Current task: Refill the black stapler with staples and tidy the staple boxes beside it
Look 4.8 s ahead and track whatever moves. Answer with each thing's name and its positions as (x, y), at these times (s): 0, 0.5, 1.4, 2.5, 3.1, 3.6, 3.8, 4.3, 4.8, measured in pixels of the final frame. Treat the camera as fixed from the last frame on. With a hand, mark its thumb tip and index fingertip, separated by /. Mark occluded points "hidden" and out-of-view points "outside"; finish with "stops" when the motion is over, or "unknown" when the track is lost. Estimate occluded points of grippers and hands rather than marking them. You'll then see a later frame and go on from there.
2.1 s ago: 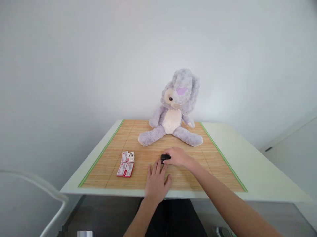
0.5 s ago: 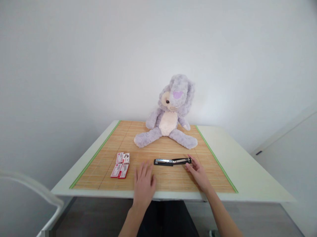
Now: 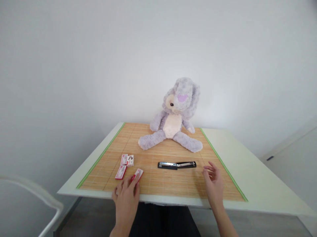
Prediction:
red and white staple box: (137, 175) (172, 178) (172, 178) (166, 178) (171, 178) (173, 179) (173, 180) (171, 180) (171, 181)
left hand: (136, 185)/(140, 174) (166, 183)/(169, 171) (165, 183)/(166, 175) (163, 183)/(164, 175) (163, 183)/(164, 175) (163, 183)/(164, 176) (165, 185)/(166, 177) (166, 185)/(167, 177) (160, 169)/(158, 160)
right hand: (205, 169)/(209, 163) (179, 177)/(179, 183) (177, 184)/(173, 177) (170, 178)/(167, 179) (178, 177)/(178, 178) (183, 185)/(181, 176) (180, 185)/(178, 178) (176, 186)/(173, 177) (171, 182)/(169, 181)

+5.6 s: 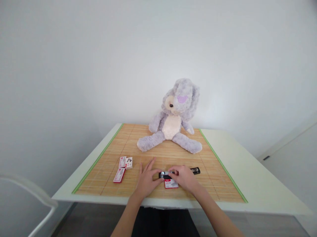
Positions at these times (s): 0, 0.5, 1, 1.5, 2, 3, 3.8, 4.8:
black stapler: (178, 173) (178, 174) (177, 175) (179, 174) (174, 173) (166, 173) (182, 174) (176, 176)
left hand: (163, 180)/(163, 172) (163, 179)/(163, 173) (163, 180)/(163, 172) (163, 180)/(163, 173) (163, 180)/(163, 173) (163, 180)/(163, 173) (168, 185)/(165, 167) (170, 196)/(167, 178)
right hand: (170, 174)/(169, 174) (174, 176)/(175, 176) (172, 177)/(171, 173) (194, 172)/(190, 167) (180, 169)/(181, 168) (164, 178)/(162, 174) (182, 176)/(183, 175) (178, 190)/(178, 178)

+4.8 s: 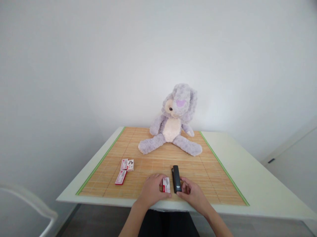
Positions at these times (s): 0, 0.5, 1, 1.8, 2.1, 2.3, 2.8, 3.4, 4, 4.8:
red and white staple box: (124, 164) (124, 164) (124, 164) (154, 172) (165, 184) (167, 184) (168, 185) (168, 185) (168, 185) hidden
red and white staple box: (121, 177) (121, 177) (121, 177) (121, 177) (121, 177) (121, 177) (121, 177) (121, 177) (159, 184) (168, 184)
left hand: (171, 199)/(168, 180) (173, 200)/(170, 180) (127, 166)/(125, 163) (155, 174)/(151, 167) (167, 186)/(165, 180) (167, 184)/(167, 180) (167, 184)/(167, 180) (125, 180)/(118, 171) (161, 187)/(157, 179) (168, 184)/(168, 181)

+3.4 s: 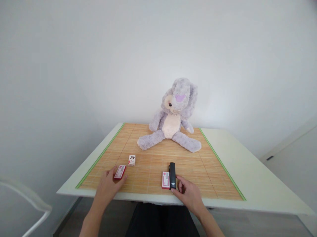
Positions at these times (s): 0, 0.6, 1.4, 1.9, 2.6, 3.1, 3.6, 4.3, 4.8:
black stapler: (172, 176) (172, 176) (172, 176) (173, 176) (173, 176) (172, 176) (173, 176) (200, 174) (209, 175)
red and white staple box: (120, 172) (157, 179) (166, 179) (166, 180) (166, 180) (166, 180) (167, 179) (196, 176) (205, 179)
small white box with black picture: (132, 160) (132, 160) (132, 160) (132, 160) (164, 165) (166, 166) (166, 166) (190, 165) (198, 166)
left hand: (124, 174)/(117, 166) (159, 182)/(156, 174) (166, 179)/(167, 176) (125, 159)/(124, 160) (164, 163)/(164, 163) (160, 164)/(161, 166) (166, 174)/(164, 166) (199, 179)/(187, 165) (200, 174)/(197, 163)
right hand: (174, 189)/(175, 178) (174, 189)/(174, 178) (174, 190)/(174, 179) (174, 190)/(174, 179) (174, 190)/(174, 179) (175, 193)/(176, 175) (171, 189)/(172, 179) (202, 187)/(204, 187) (207, 188)/(210, 186)

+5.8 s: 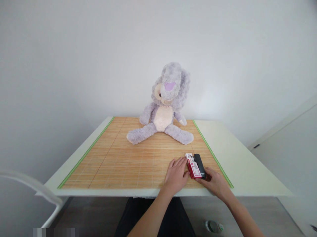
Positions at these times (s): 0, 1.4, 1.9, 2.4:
left hand: (189, 173)/(190, 159) (182, 172)/(182, 159) (151, 163)/(146, 151) (153, 161)/(147, 150)

